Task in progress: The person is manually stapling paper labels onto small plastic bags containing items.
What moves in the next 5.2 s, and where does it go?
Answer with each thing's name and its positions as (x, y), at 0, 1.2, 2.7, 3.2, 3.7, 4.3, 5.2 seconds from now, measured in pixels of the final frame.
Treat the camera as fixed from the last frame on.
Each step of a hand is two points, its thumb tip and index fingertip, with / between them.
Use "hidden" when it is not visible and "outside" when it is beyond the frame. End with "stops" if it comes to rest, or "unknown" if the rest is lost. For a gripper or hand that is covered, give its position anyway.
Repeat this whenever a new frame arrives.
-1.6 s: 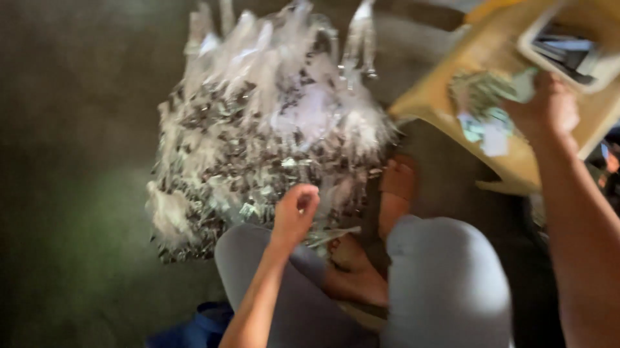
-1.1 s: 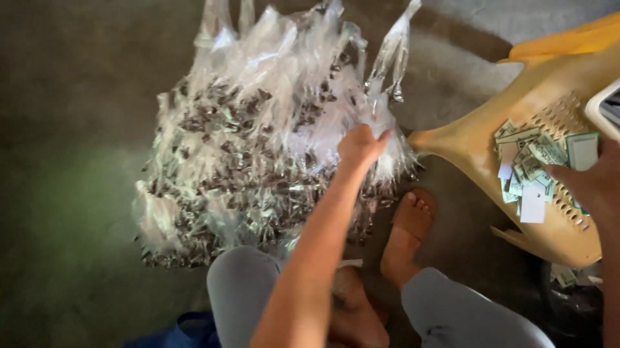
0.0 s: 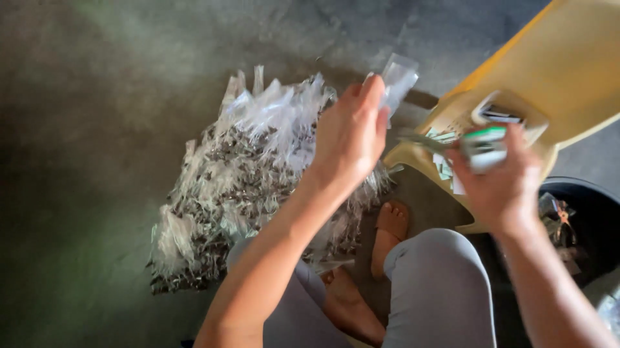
green and white stapler: (484, 148) (554, 99) (526, 158) (476, 112) (532, 121) (524, 89) (505, 112)
bunch of small clear plastic bags: (397, 82) (409, 152) (447, 143) (412, 116) (401, 173) (397, 159) (411, 146)
pale green paper label: (426, 143) (421, 138) (462, 155) (432, 119) (432, 140) (419, 107) (440, 111)
left hand: (381, 110)/(379, 99) (404, 147)/(411, 138) (381, 140)/(367, 124) (415, 131)/(396, 85) (411, 130)/(423, 116) (398, 118)/(391, 93) (380, 122)/(378, 114)
right hand: (457, 149)/(486, 125) (549, 80)/(568, 50) (497, 154)/(516, 138) (439, 107)/(466, 76) (470, 143)/(491, 111) (482, 93)/(503, 73) (471, 124)/(489, 105)

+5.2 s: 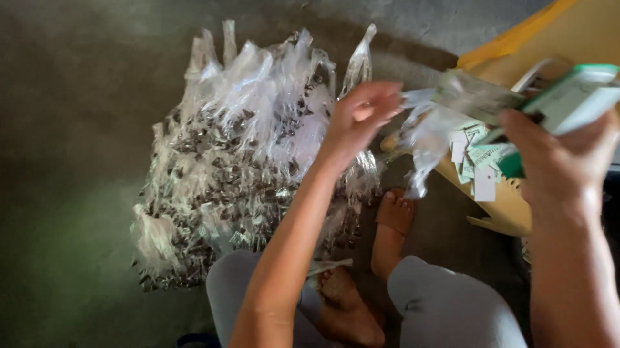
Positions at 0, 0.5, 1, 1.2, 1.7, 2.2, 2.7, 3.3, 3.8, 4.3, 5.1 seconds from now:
green and white stapler: (567, 104) (574, 163) (548, 139) outside outside outside (619, 64) (559, 81) (548, 91) (546, 106) (604, 117)
bunch of small clear plastic bags: (431, 140) (473, 139) (453, 144) (574, 79) (527, 206) (471, 199) (470, 184) (451, 185) (469, 190) (474, 194) (437, 176)
pale green paper label: (475, 97) (524, 130) (469, 117) (554, 59) (603, 152) (521, 123) (493, 141) (474, 140) (476, 138) (469, 131) (459, 143)
left hand: (395, 108)/(391, 94) (369, 147)/(365, 141) (480, 58)/(447, 48) (600, 171)/(504, 130) (592, 199)/outside (504, 135)/(536, 106) (487, 148)/(475, 139) (456, 148)/(457, 144) (469, 154)/(467, 139) (499, 181)/(475, 150) (443, 152)/(436, 134)
right hand: (516, 118)/(543, 93) (548, 160)/(574, 137) (500, 137)/(545, 121) (573, 98)/outside (610, 148)/outside outside (594, 14)/(576, 69) (572, 41)/(539, 87) (558, 41)/(537, 89) (540, 66)/(529, 113) outside/(616, 83)

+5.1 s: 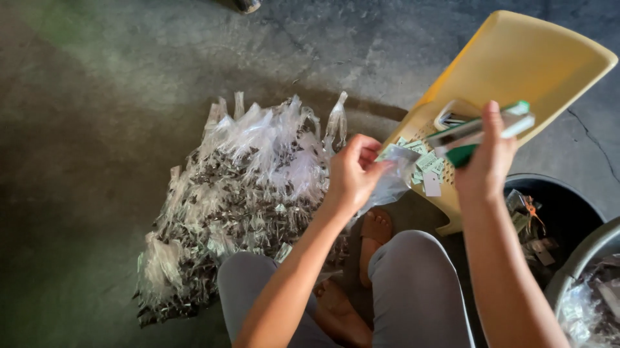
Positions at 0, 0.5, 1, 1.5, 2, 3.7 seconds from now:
green and white stapler: (484, 130) (420, 124) (440, 145) (411, 152) (430, 147) outside
bunch of small clear plastic bags: (389, 181) (396, 192) (386, 173) (387, 173) (346, 180) outside
pale green paper label: (399, 156) (390, 160) (392, 139) (376, 135) (392, 148) hidden
left hand: (390, 163)/(383, 151) (399, 173)/(383, 152) (393, 150)/(378, 135) (379, 159)/(366, 137) (372, 150)/(363, 120) (414, 194)/(407, 179)
right hand: (497, 108)/(487, 110) (419, 98)/(420, 115) (407, 153)/(422, 142) (394, 156)/(409, 138) (395, 163)/(417, 152) outside

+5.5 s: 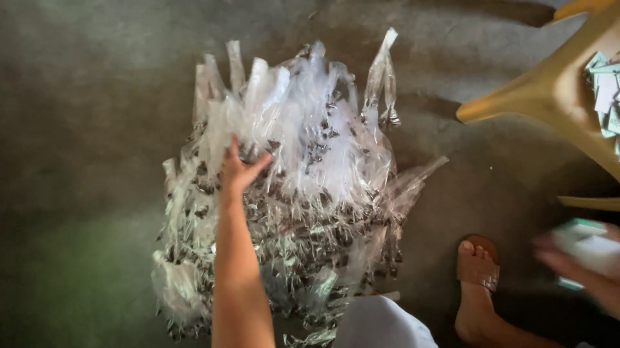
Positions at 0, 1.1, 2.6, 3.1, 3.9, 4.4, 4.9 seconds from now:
green and white stapler: (586, 251) outside outside outside outside hidden hidden
bunch of small clear plastic bags: hidden hidden hidden (422, 102) outside hidden outside
left hand: (275, 158)/(234, 136) (430, 206)/(414, 148) outside (422, 85)/(427, 76) outside unknown
right hand: (534, 253)/(543, 235) (595, 209)/outside outside unknown

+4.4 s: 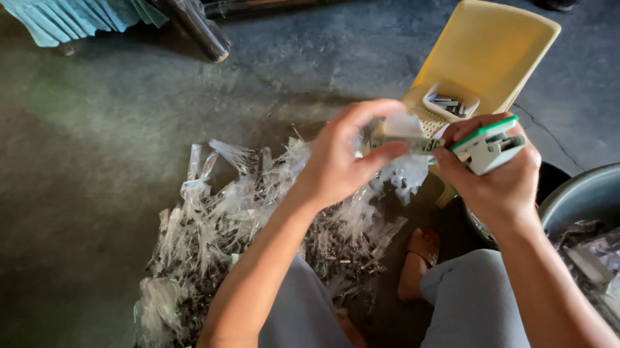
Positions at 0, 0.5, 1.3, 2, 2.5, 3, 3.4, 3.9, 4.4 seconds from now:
green and white stapler: (489, 145) (498, 161) (534, 155) (505, 167) (531, 174) (470, 175) (541, 150) (541, 152) (478, 139)
bunch of small clear plastic bags: (404, 164) (404, 188) (402, 214) (418, 207) (457, 191) (429, 192) (444, 190) (423, 214) (433, 218)
pale green paper label: (407, 144) (422, 161) (409, 168) (432, 168) (467, 169) (417, 175) (433, 160) (447, 163) (399, 173)
left hand: (405, 152)/(404, 108) (422, 165)/(432, 147) (414, 178)/(410, 164) (440, 186)/(432, 164) (333, 187)/(332, 189) (411, 143)/(387, 146) (453, 179)/(447, 117) (420, 176)/(437, 160) (426, 196)/(426, 181)
right hand: (444, 156)/(463, 137) (449, 173)/(468, 154) (490, 136)/(526, 128) (465, 174)/(483, 161) (499, 177)/(516, 162) (440, 184)/(459, 164) (476, 172)/(508, 150) (484, 162)/(504, 150) (462, 116)/(461, 142)

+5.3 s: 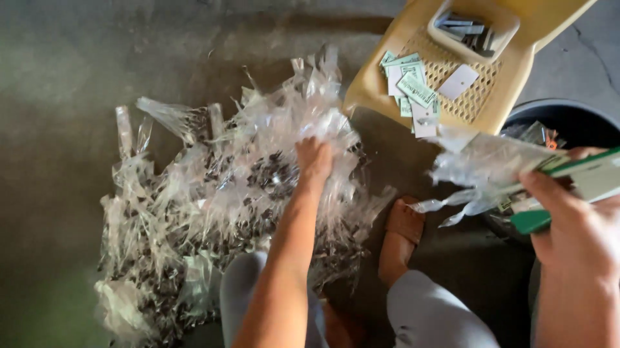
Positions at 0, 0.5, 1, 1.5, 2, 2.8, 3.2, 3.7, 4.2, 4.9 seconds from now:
green and white stapler: (573, 186) (542, 189) outside outside outside outside outside (599, 225) outside outside
bunch of small clear plastic bags: (475, 172) (436, 187) (573, 249) (503, 268) (512, 283) (485, 226) (491, 223) (485, 223) (526, 252) outside
pale green paper label: (513, 155) (462, 165) (550, 205) (592, 196) (544, 223) (524, 175) (558, 180) (510, 184) (552, 229) outside
left hand: (329, 151)/(325, 154) (378, 113)/(361, 120) unknown
right hand: (537, 178)/(566, 161) (488, 193)/(508, 183) (619, 221)/outside (604, 218)/outside outside (607, 193)/outside (585, 208)/outside (554, 211)/(594, 209) (603, 249)/outside outside

